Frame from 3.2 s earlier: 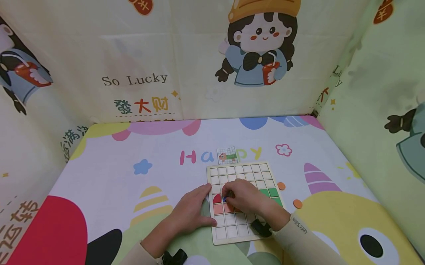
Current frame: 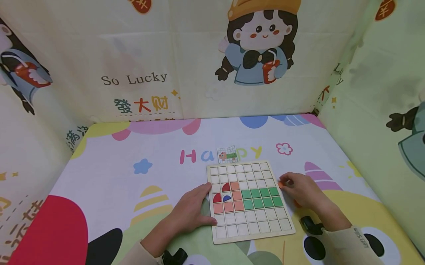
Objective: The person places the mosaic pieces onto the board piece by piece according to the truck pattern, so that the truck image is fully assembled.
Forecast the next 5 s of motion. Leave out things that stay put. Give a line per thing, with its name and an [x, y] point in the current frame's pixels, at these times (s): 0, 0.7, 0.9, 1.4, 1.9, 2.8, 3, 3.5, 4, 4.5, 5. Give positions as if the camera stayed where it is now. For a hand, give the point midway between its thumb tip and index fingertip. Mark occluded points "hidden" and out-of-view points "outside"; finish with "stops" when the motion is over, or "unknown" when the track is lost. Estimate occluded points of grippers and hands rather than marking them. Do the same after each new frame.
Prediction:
orange round mosaic piece: [281, 185] [282, 183] [279, 184] [268, 189] [261, 191] [248, 199] [245, 201] [238, 208] [234, 215] [231, 219] [231, 220]
right hand: [281, 187] [281, 185] [279, 185] [267, 190] [259, 192] [248, 201] [245, 203] [237, 211] [232, 218] [229, 221] [230, 222]

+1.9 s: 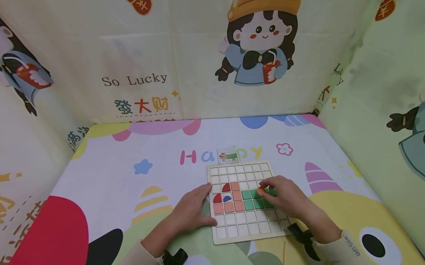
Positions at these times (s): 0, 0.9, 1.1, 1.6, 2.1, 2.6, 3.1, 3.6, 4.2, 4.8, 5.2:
orange round mosaic piece: [261, 191] [248, 199] [245, 202] [238, 209] [234, 216] [231, 219] stops
right hand: [259, 192] [248, 201] [245, 203] [237, 211] [232, 218] [229, 222] stops

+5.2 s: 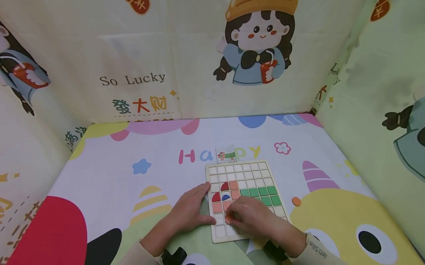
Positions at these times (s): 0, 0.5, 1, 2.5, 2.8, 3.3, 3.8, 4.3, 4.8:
right hand: [228, 222] [228, 221] [229, 221] [287, 199] [294, 202] stops

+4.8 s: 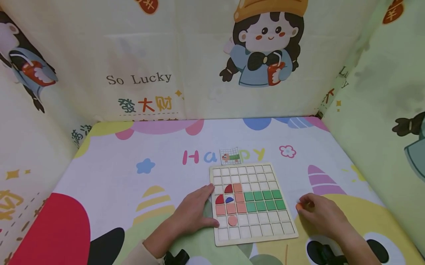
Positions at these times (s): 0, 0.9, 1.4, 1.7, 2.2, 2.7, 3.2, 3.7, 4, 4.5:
orange round mosaic piece: [299, 207] [288, 204] [280, 209] [277, 212] [275, 216] [273, 216] [273, 216] [273, 216] [272, 215] hidden
right hand: [301, 209] [288, 205] [281, 211] [277, 215] [274, 218] [273, 220] stops

